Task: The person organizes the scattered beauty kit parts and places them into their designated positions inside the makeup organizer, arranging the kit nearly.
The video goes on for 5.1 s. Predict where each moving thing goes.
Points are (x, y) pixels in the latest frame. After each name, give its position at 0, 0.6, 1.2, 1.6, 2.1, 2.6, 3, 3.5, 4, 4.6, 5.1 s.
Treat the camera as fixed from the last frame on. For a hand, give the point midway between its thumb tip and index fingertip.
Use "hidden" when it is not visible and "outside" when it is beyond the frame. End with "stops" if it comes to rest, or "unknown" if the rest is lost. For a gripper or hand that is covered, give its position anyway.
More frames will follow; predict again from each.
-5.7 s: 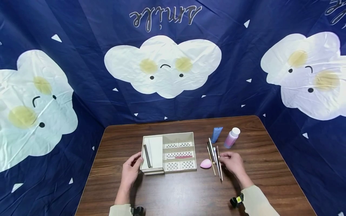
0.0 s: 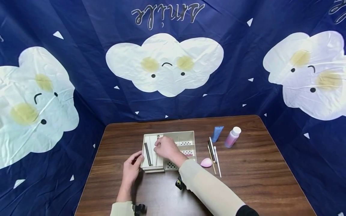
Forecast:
right hand: (150, 148) (152, 150) (153, 146) (161, 142) (181, 137) (193, 141) (201, 144) (209, 149) (213, 154) (213, 157) (214, 158)

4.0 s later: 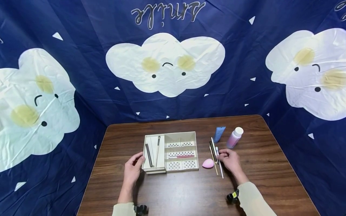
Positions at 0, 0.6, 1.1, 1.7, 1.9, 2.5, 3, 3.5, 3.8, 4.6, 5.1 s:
white makeup brush with white tip: (220, 162) (221, 162) (220, 162) (221, 162) (222, 162) (221, 159) (218, 155) (210, 151) (204, 149) (183, 147) (171, 149)
right hand: (215, 155) (215, 158) (216, 159) (217, 160) (217, 160) (217, 157) (215, 152) (207, 148) (201, 145) (178, 144) (166, 146)

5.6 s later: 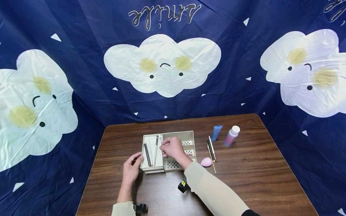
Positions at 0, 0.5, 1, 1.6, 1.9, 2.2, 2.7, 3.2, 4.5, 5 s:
right hand: (156, 147) (155, 146) (154, 145) (158, 145) (163, 143) (173, 141) (191, 139) (201, 142) (210, 151) (211, 152)

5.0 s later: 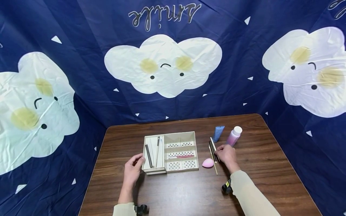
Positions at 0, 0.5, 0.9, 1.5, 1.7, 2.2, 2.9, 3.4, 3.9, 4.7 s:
cream cosmetic pencil: (214, 148) (216, 149) (215, 149) (213, 145) (211, 144) (207, 143) (195, 141) (182, 141) (169, 146) (157, 150)
right hand: (213, 152) (213, 152) (212, 152) (210, 149) (208, 148) (204, 145) (191, 143) (177, 144) (165, 149) (152, 152)

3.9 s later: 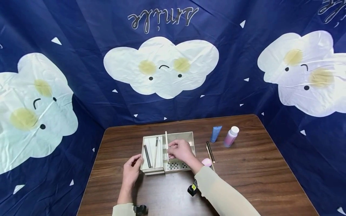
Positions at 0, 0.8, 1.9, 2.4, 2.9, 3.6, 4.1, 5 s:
cream cosmetic pencil: (167, 146) (156, 150) (156, 152) stops
right hand: (163, 149) (151, 152) (149, 150) (157, 144) (177, 143) (202, 145) (208, 151) (208, 155)

